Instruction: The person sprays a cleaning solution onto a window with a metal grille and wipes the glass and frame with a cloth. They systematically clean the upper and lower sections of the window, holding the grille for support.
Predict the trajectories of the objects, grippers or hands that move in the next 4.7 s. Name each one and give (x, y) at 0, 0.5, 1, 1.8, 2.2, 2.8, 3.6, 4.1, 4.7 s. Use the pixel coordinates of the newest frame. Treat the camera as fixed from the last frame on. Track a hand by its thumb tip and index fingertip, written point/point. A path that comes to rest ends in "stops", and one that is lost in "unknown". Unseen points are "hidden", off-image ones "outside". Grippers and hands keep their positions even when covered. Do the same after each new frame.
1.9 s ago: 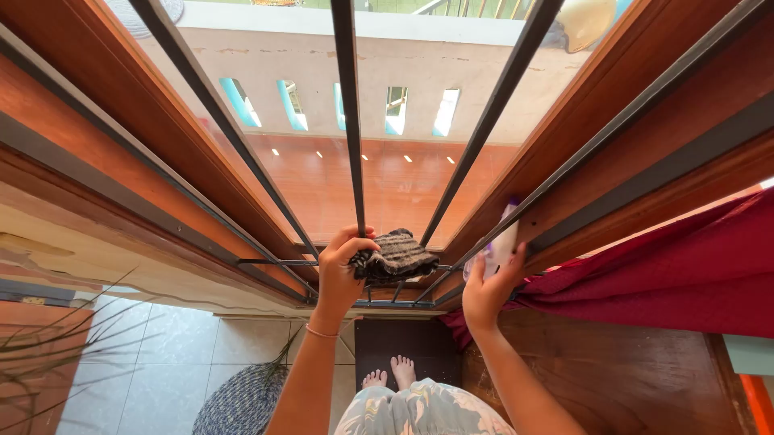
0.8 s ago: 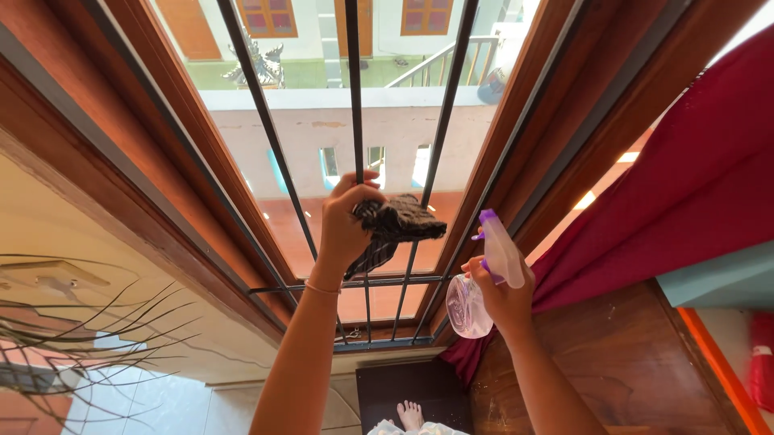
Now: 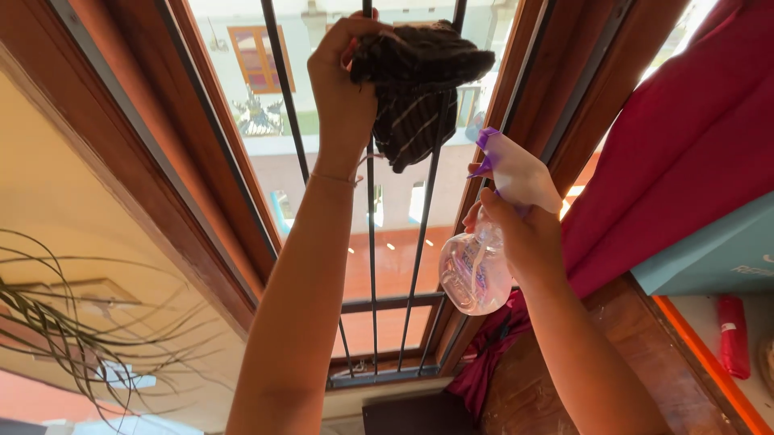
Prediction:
dark plaid cloth: (417, 85) (406, 86) (403, 84) (404, 88) (403, 88) (400, 85) (377, 127) (365, 126) (271, 115)
clear spray bottle with purple nozzle: (489, 234) (478, 185) (484, 161) (496, 125) (511, 92) (484, 72) (413, 76) (396, 84) (331, 92)
left hand: (380, 51)/(389, 31) (370, 31)/outside (365, 33)/(373, 19) (363, 37)/(365, 20) (360, 49)/(366, 31) (361, 48)/(367, 31) (357, 51)/(364, 15) (330, 57)/(344, 43) (222, 46)/(232, 40)
right hand: (484, 193)/(497, 155) (465, 130)/(483, 78) (484, 60)/(484, 36) outside/(490, 38) outside outside outside outside outside

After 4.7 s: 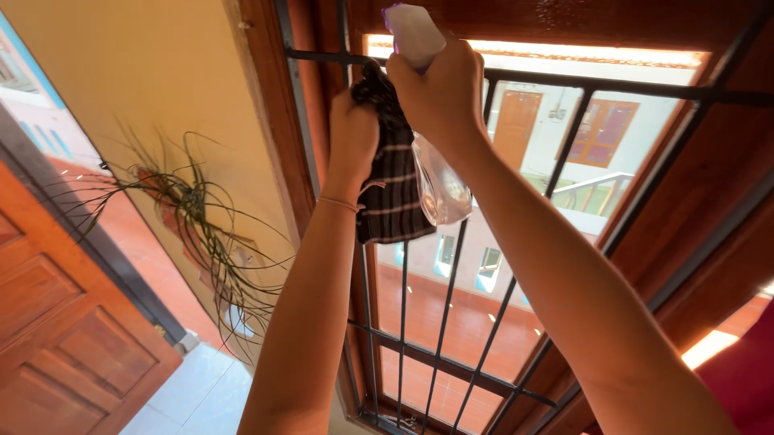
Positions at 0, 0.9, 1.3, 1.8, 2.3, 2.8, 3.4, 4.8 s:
dark plaid cloth: (389, 163) (321, 180) (328, 204) (348, 202) (353, 202) (395, 220) (429, 224) (549, 254)
clear spray bottle with purple nozzle: (435, 157) (368, 192) (372, 216) (386, 210) (392, 212) (433, 232) (470, 239) (614, 292)
left hand: (373, 108)/(380, 105) (300, 121)/(292, 127) (322, 152)/(337, 144) (346, 150)/(360, 139) (354, 148)/(368, 135) (402, 158)/(417, 156) (441, 170)/(457, 167) (578, 195)/(607, 192)
right hand: (401, 61)/(434, 79) (325, 110)/(335, 114) (349, 147)/(356, 151) (374, 148)/(383, 137) (377, 159)/(397, 138) (440, 168)/(446, 173) (480, 183)/(501, 161) (636, 232)/(670, 207)

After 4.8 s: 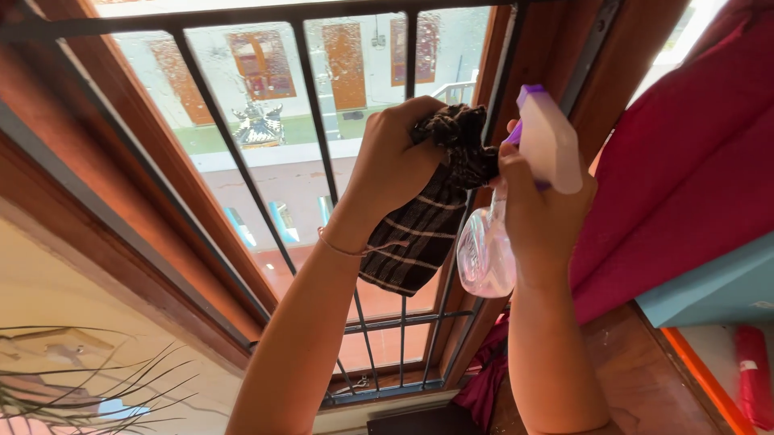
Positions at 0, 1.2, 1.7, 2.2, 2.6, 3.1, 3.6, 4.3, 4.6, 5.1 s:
dark plaid cloth: (429, 208) (456, 211) (391, 284) (370, 349) (406, 335) (389, 345) (401, 343) (403, 340) (410, 324) (439, 295)
clear spray bottle with purple nozzle: (498, 224) (509, 227) (435, 289) (439, 331) (467, 309) (460, 294) (459, 292) (462, 287) (458, 265) (458, 265)
left hand: (436, 136)/(461, 124) (463, 161)/(483, 149) (388, 262)/(407, 241) (362, 333)/(371, 316) (394, 332)/(408, 313) (373, 346)/(389, 317) (394, 336)/(399, 325) (396, 332)/(401, 322) (402, 318)/(409, 308) (432, 289)/(435, 266)
right hand: (499, 158)/(519, 123) (512, 155)/(534, 114) (423, 267)/(435, 242) (437, 318)/(442, 296) (465, 293)/(475, 280) (456, 282)/(472, 265) (458, 284)/(474, 265) (461, 302)/(491, 280) (459, 310)/(472, 293) (453, 291)/(442, 264)

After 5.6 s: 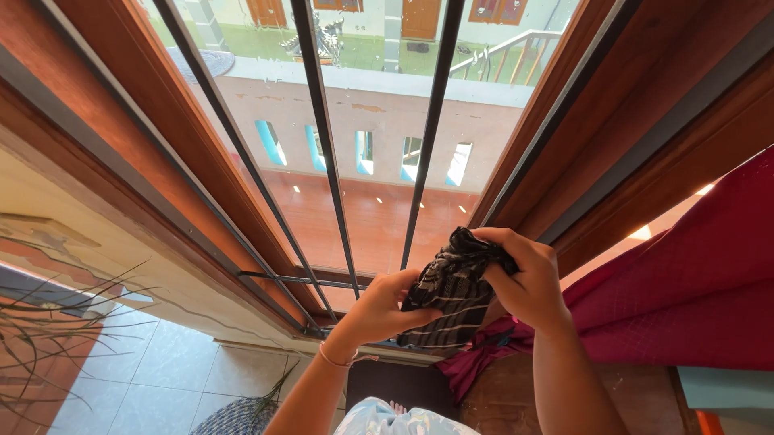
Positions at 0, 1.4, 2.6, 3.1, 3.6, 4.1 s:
dark plaid cloth: (455, 288) (358, 288) (400, 284) (444, 253) (517, 262) (619, 207)
left hand: (441, 316)/(438, 297) (349, 311)/(351, 285) (378, 305)/(366, 266) (411, 290)/(411, 284) (476, 311)/(469, 308) (570, 194)/(574, 169)
right hand: (495, 263)/(472, 241) (390, 358)/(384, 344) (426, 298)/(426, 277) (494, 287)/(484, 269) (529, 315)/(542, 280) (509, 240)/(579, 230)

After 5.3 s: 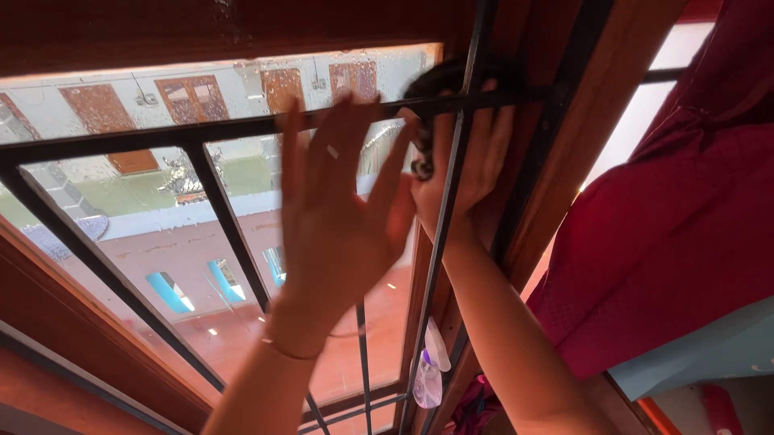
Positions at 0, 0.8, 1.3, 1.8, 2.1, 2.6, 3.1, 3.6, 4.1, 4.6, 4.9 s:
dark plaid cloth: (450, 91) (431, 26) (435, 19) (446, 18) (397, 23) (375, 30) (416, 27) (441, 23) (386, 36) (362, 44) (343, 39)
left hand: (400, 166)/(414, 124) (322, 110)/(351, 101) (340, 112)/(354, 101) (343, 135)/(353, 107) (346, 140)/(355, 108) (340, 132)/(356, 110) (346, 144)/(354, 117) (338, 133)/(352, 114) (325, 135)/(347, 116) (321, 138)/(347, 124) (325, 135)/(349, 127)
right hand: (442, 132)/(449, 113) (435, 58)/outside (452, 37)/outside (460, 43)/outside (433, 56)/(397, 5) (385, 72)/(361, 30) (412, 67)/outside (420, 63)/(426, 3) (378, 86)/(363, 47) (333, 94)/(322, 64) (328, 97)/(305, 62)

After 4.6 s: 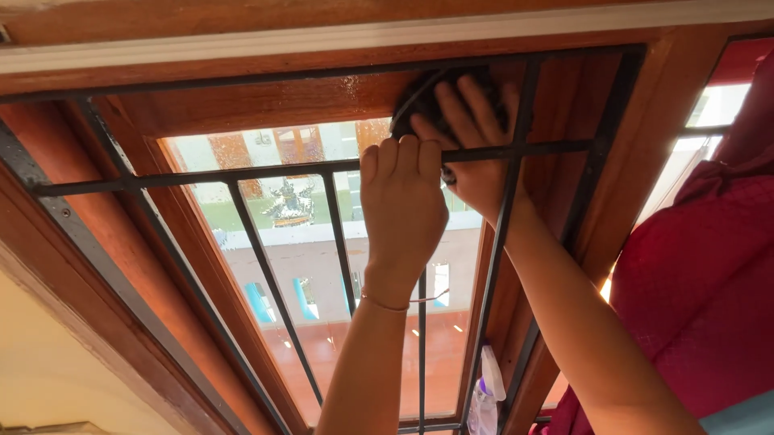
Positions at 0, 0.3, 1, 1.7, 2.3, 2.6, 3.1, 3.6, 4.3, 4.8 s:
dark plaid cloth: (445, 106) (431, 105) (453, 95) (467, 109) (451, 101) (365, 108) (383, 102) (406, 101) (361, 100) (332, 110)
left hand: (409, 173)/(429, 163) (412, 170)/(430, 165) (494, 164)/(469, 106) (445, 170)/(469, 101) (445, 208)/(448, 151) (388, 179)/(360, 148) (380, 170)/(361, 152) (371, 167)/(356, 153) (361, 180)/(357, 150) (314, 230)/(314, 206)
right hand: (421, 141)/(415, 121) (417, 144)/(403, 120) (484, 125)/(499, 88) (460, 192)/(459, 200) (422, 117)/(427, 81) (335, 132)/(322, 113) (374, 120)/(362, 99) (378, 98)/(397, 100) (367, 125)/(345, 93) (318, 133)/(319, 105)

